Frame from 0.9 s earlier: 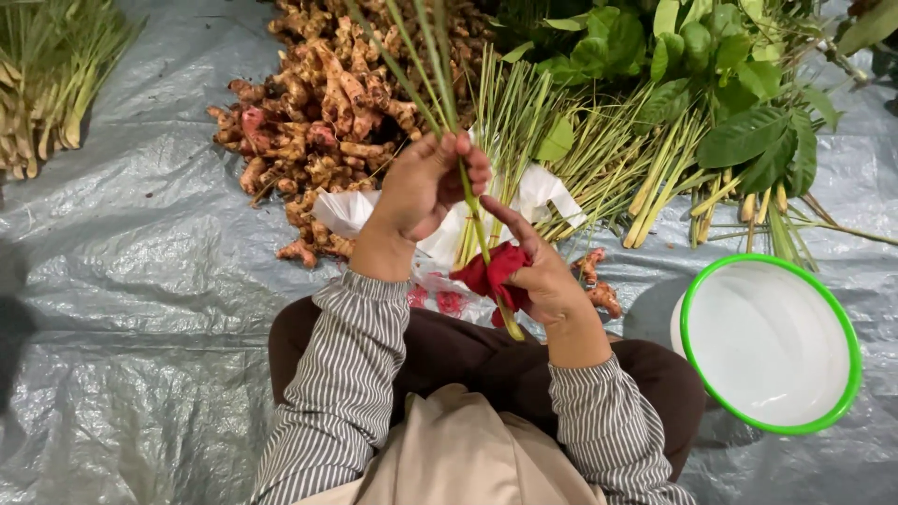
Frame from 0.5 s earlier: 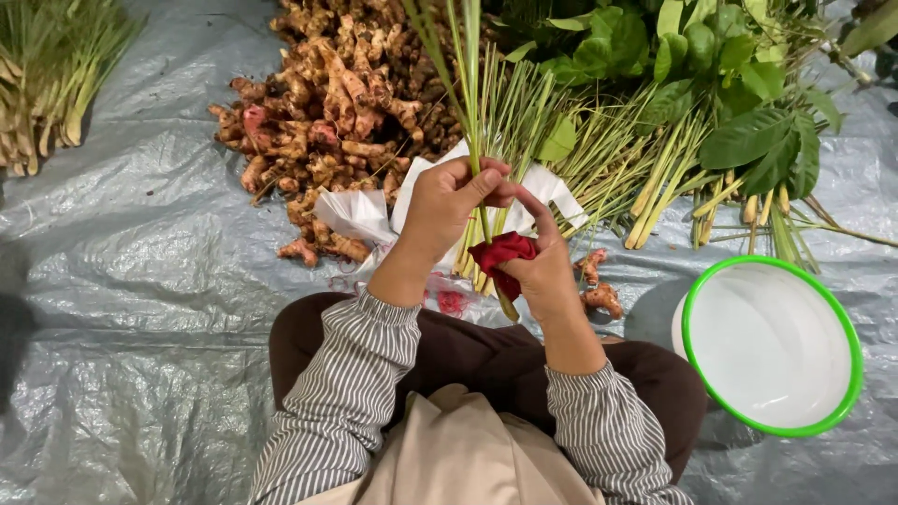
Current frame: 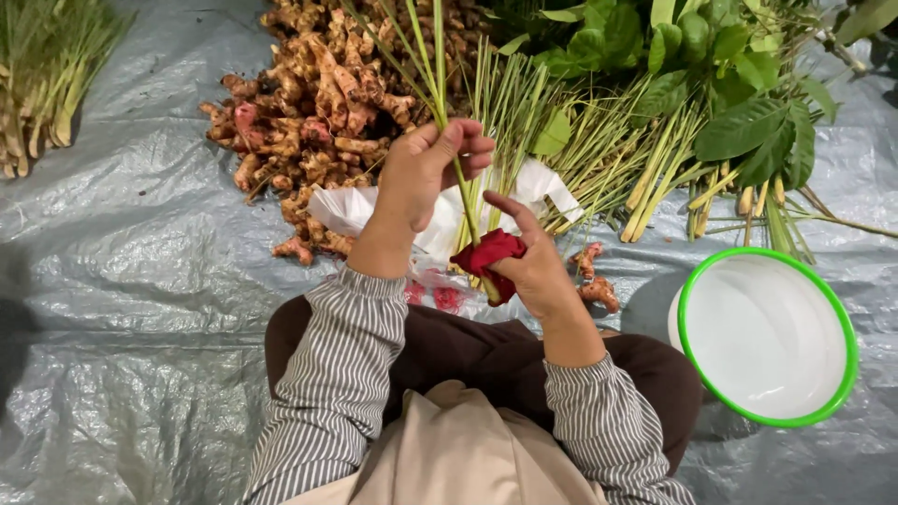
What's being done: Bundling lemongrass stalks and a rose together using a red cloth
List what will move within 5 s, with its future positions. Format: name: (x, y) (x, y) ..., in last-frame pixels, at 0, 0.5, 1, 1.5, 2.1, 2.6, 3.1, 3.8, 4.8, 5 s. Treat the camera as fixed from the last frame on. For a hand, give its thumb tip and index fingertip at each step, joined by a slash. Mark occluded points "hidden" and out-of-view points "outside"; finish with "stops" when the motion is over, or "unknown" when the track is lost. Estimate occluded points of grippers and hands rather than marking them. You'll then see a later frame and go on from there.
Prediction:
lemongrass stalk: (446, 137) (472, 146) (479, 146) (481, 150) (502, 166) (475, 139) (494, 146) (495, 152) (490, 142) (483, 141)
red cloth: (490, 261) (499, 255) (496, 257) (497, 256) (493, 261) (499, 265) (501, 261) (514, 258) (503, 264) (503, 265)
left hand: (456, 122)/(474, 124) (488, 158)/(496, 156) (500, 169)/(503, 170) (499, 166)/(502, 169) (512, 180)/(522, 187) (489, 143)/(505, 148) (509, 157)/(512, 156) (505, 159)/(524, 161) (506, 148)/(506, 124) (494, 139)/(495, 111)
right hand: (475, 264)/(495, 197) (496, 249)/(517, 195) (488, 257)/(514, 190) (486, 251)/(508, 186) (498, 240)/(514, 201) (493, 267)/(508, 193) (508, 237)/(511, 201) (520, 236)/(520, 199) (507, 256)/(517, 196) (499, 266)/(517, 189)

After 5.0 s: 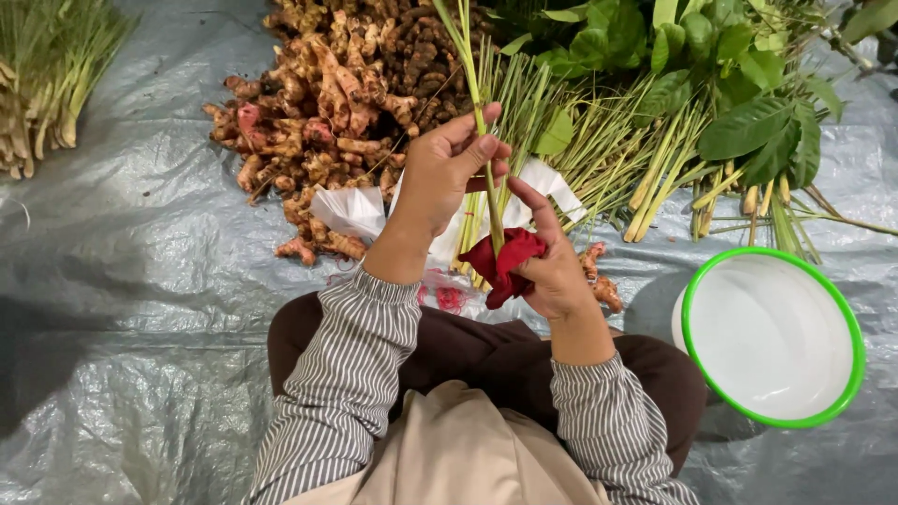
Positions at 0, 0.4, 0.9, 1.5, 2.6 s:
lemongrass stalk: (483, 137) (490, 145) (495, 146) (496, 147) (511, 143)
left hand: (494, 135)/(495, 107) (506, 152)/(516, 142) (511, 157)/(525, 150) (511, 158)/(525, 152) (516, 163)/(532, 170)
right hand: (499, 263)/(517, 186) (506, 242)/(515, 199) (519, 233)/(520, 211) (515, 234)/(516, 212) (520, 231)/(531, 190)

